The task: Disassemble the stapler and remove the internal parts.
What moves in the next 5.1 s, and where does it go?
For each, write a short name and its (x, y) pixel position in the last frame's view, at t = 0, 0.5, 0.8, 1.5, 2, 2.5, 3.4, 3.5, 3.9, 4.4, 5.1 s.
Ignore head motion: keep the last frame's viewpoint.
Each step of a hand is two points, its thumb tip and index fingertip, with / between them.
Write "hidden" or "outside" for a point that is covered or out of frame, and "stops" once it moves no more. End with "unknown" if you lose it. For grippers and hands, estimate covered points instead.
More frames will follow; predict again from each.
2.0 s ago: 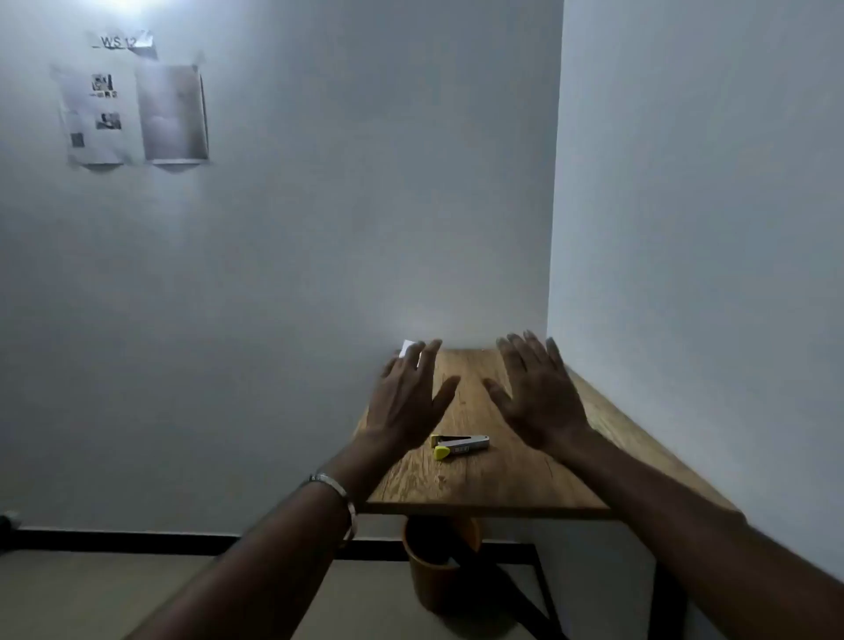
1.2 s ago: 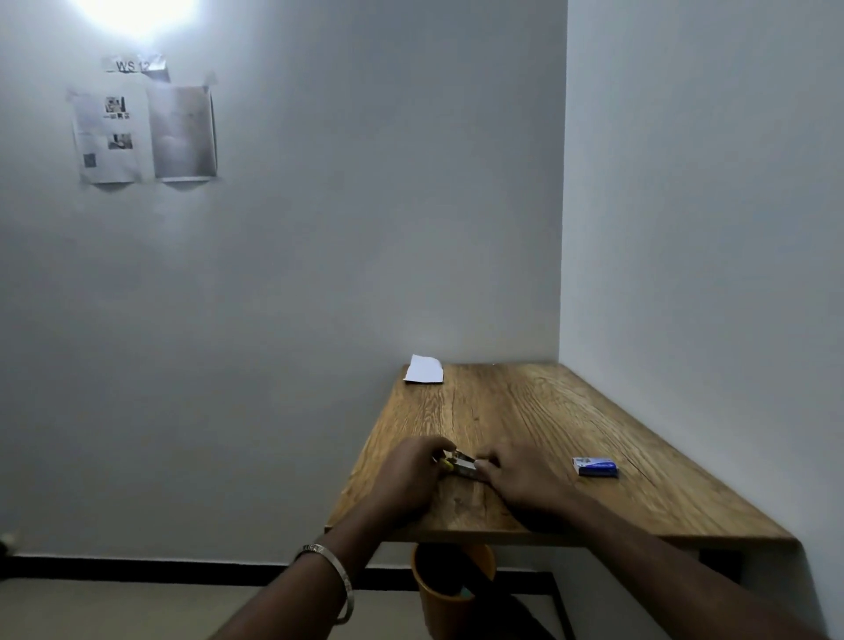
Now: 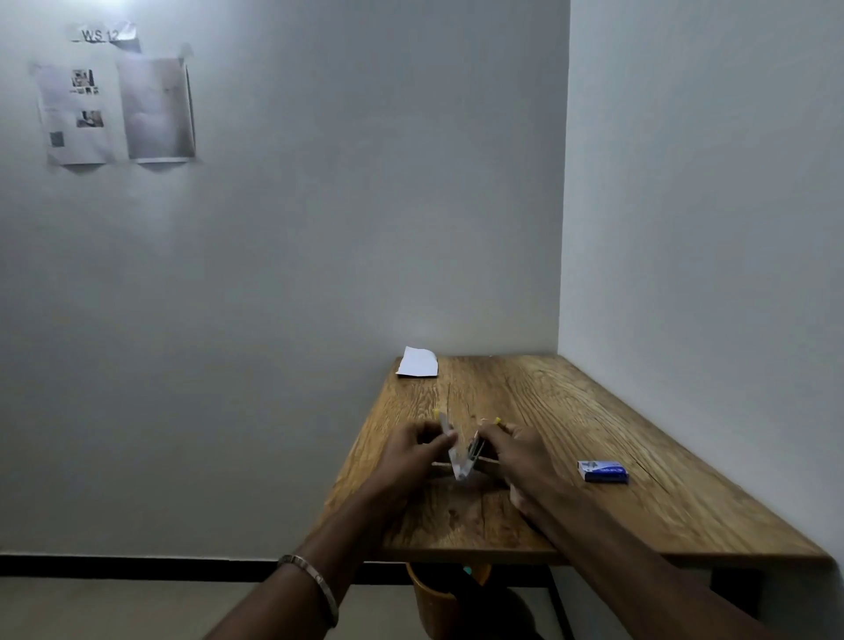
yellow and silver stapler: (462, 455) (463, 458) (466, 464) (496, 462) (497, 464) (490, 462) stops
left hand: (457, 432)/(462, 433) (443, 437)/(432, 423) (434, 457)/(428, 453) (482, 458)/(504, 449) (481, 458)/(499, 450) (480, 445)/(489, 433) (483, 449)/(494, 437) (486, 447)/(497, 435) (484, 446)/(497, 435) (481, 457)/(485, 434) (471, 450)/(478, 431)
right hand: (479, 422)/(473, 434) (501, 441)/(501, 434) (502, 461)/(503, 456) (509, 459)/(503, 455) (505, 461)/(500, 459) (509, 460)/(504, 454) (502, 454)/(498, 444) (503, 456)/(499, 452) stops

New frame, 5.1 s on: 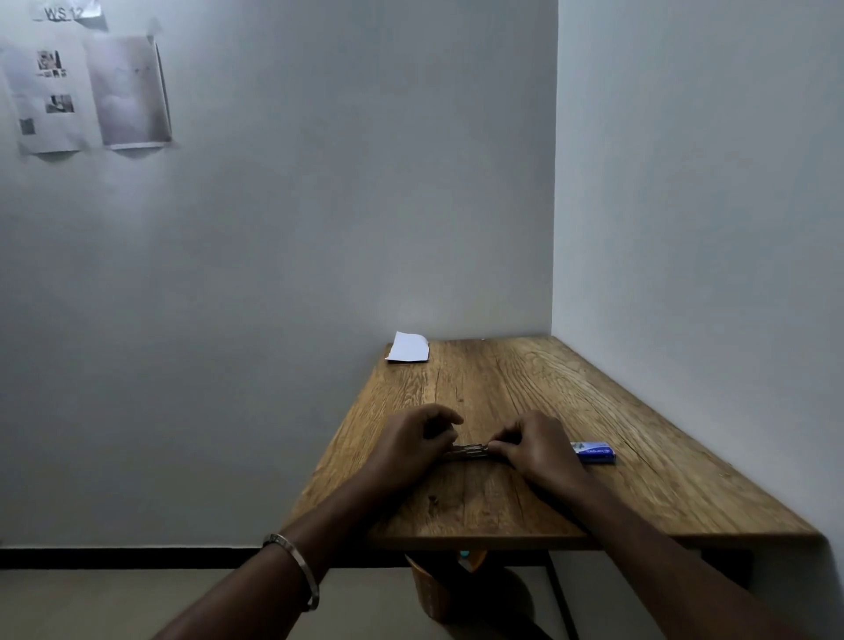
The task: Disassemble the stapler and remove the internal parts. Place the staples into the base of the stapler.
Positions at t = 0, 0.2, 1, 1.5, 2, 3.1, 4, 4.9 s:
yellow and silver stapler: (466, 451) (467, 453) (461, 453) (465, 449) (493, 419) (465, 442) (471, 442) (455, 446)
blue staple box: (593, 453) (593, 453) (593, 453) (593, 453) (593, 453) (593, 453) (577, 454) (495, 471)
small strip of staples: hidden hidden hidden hidden (507, 410) hidden hidden (577, 428)
left hand: (453, 434)/(460, 415) (454, 444)/(456, 429) (454, 452)/(454, 429) (456, 447)/(454, 430) (479, 438)/(491, 426) (458, 448)/(452, 430) (469, 439)/(453, 411) (468, 464)/(467, 445)
right hand: (488, 443)/(487, 438) (489, 445)/(487, 438) (479, 451)/(469, 445) (510, 424)/(506, 423) (512, 416)/(483, 406) (570, 424)/(559, 427) (553, 452)/(546, 442) (508, 472)/(493, 438)

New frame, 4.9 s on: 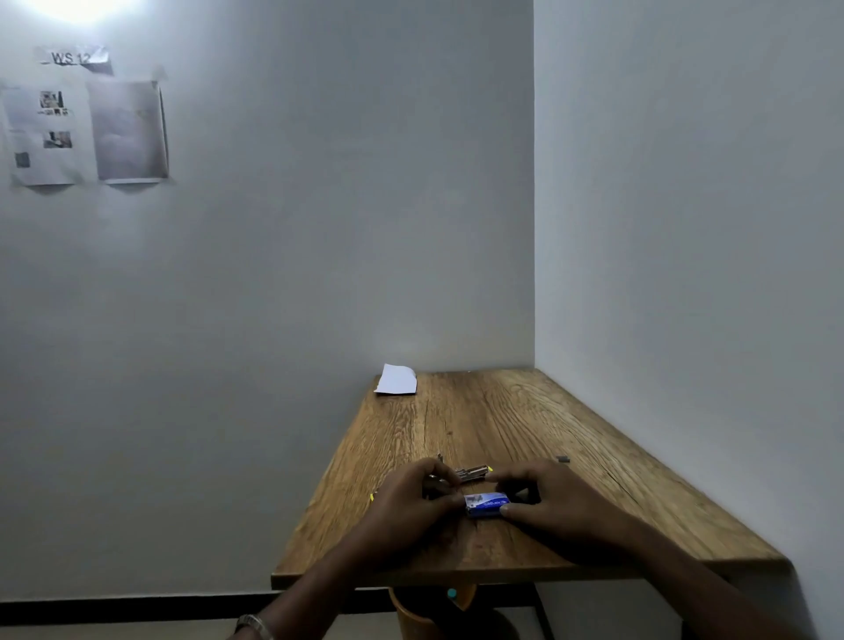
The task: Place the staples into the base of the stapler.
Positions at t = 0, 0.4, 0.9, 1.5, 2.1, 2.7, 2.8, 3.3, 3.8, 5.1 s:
left hand: (460, 496)/(459, 477) (471, 509)/(472, 478) (470, 507)/(469, 484) (471, 508)/(468, 483) (470, 508)/(468, 482) (473, 500)/(466, 476) (468, 490)/(466, 474) (435, 468)/(427, 459) (431, 472)/(431, 466) (431, 473)/(431, 469)
right hand: (498, 503)/(483, 470) (496, 509)/(484, 474) (525, 508)/(512, 474) (511, 494)/(504, 488) (509, 492)/(505, 488) (511, 472)/(500, 467) (513, 471)/(503, 466) (490, 462)/(493, 459) (459, 476)/(449, 444) (465, 478)/(450, 454)

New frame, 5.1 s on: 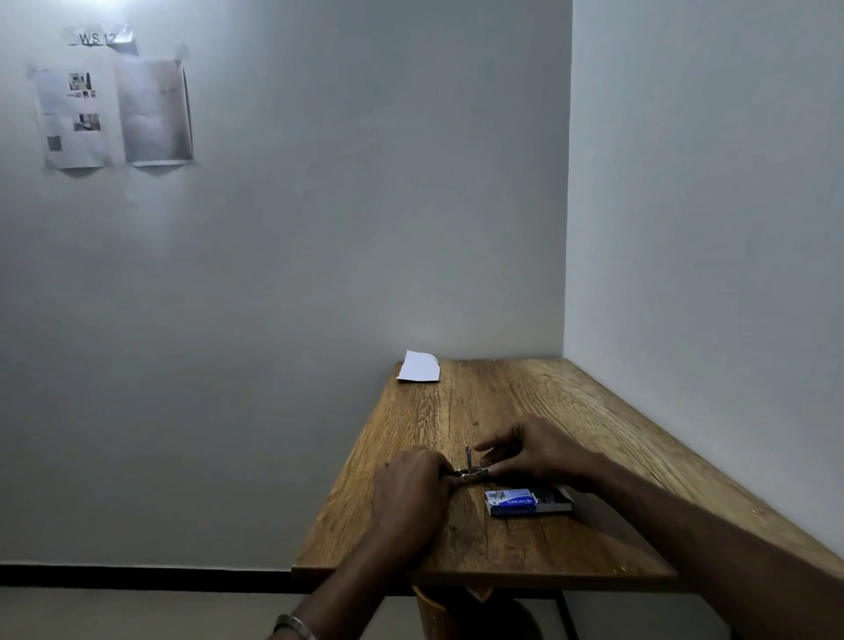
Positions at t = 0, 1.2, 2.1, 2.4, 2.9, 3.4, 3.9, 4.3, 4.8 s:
yellow and silver stapler: (464, 475) (469, 474) (465, 476) (465, 477) (473, 477) (469, 478) (484, 462) (510, 447) (526, 440)
left hand: (458, 467)/(457, 463) (460, 467)/(457, 460) (459, 467)/(457, 460) (458, 468)/(456, 461) (459, 468)/(457, 461) (434, 480)/(429, 470) (490, 441)/(480, 413) (516, 441)/(511, 424) (533, 441)/(512, 414)
right hand: (493, 473)/(478, 447) (494, 445)/(481, 432) (489, 465)/(485, 460) (490, 467)/(487, 465) (519, 457)/(505, 437) (517, 473)/(509, 469) (522, 461)/(513, 459) (526, 440)/(520, 429) (529, 423)/(522, 406)

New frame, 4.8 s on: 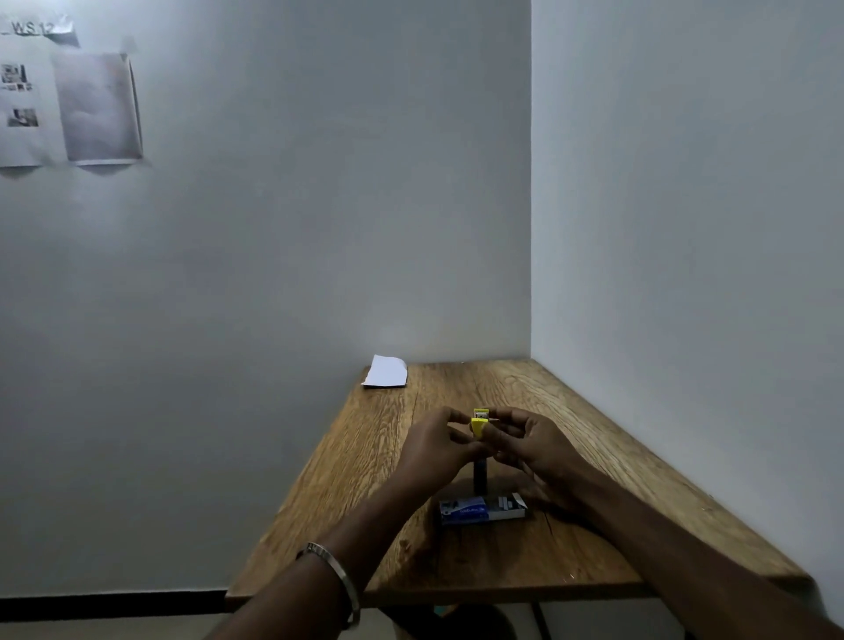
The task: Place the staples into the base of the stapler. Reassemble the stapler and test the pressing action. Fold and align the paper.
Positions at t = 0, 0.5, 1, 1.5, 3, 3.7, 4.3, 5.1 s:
yellow and silver stapler: (481, 445) (507, 432) (537, 433) (531, 437) (510, 460) (522, 458) stops
left hand: (490, 446)/(469, 418) (471, 410)/(456, 406) (420, 441)/(418, 446) (420, 454)/(419, 449) (425, 453)/(418, 447) (409, 448)/(409, 439) (396, 417)/(379, 385) (384, 392)/(367, 377)
right hand: (483, 427)/(479, 410) (515, 390)/(489, 420) (547, 381)/(513, 416) (540, 385)/(509, 416) (503, 470)/(501, 441) (496, 433)/(494, 424) (415, 402)/(423, 371) (392, 389)/(397, 371)

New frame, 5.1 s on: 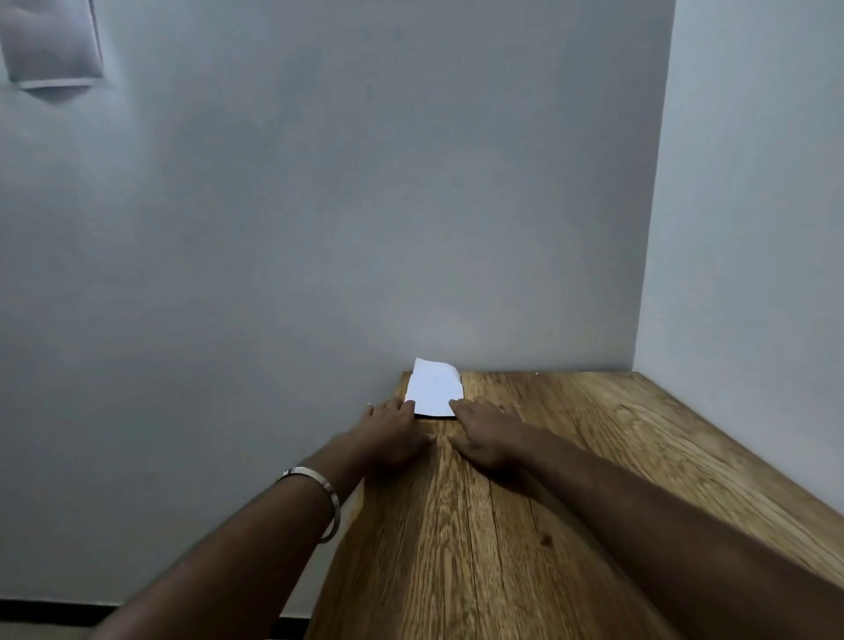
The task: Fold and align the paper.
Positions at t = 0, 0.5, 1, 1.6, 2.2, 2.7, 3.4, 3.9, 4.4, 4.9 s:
white sheet of paper: (434, 388) (433, 394) (441, 430) (465, 522) (485, 602) (486, 604) (482, 586) (477, 575) stops
left hand: (434, 432)/(409, 401) (427, 426)/(415, 436) (437, 472)/(426, 477) (448, 603)/(434, 601) outside outside (438, 636)/(440, 614) (428, 625)/(436, 593) outside/(482, 610) (425, 625)/(414, 588)
right hand: (448, 431)/(453, 398) (451, 427)/(450, 420) (473, 476)/(470, 472) (525, 620)/(502, 584) outside outside outside/(547, 631) (542, 632)/(538, 589) outside/(484, 630) (549, 637)/(523, 565)

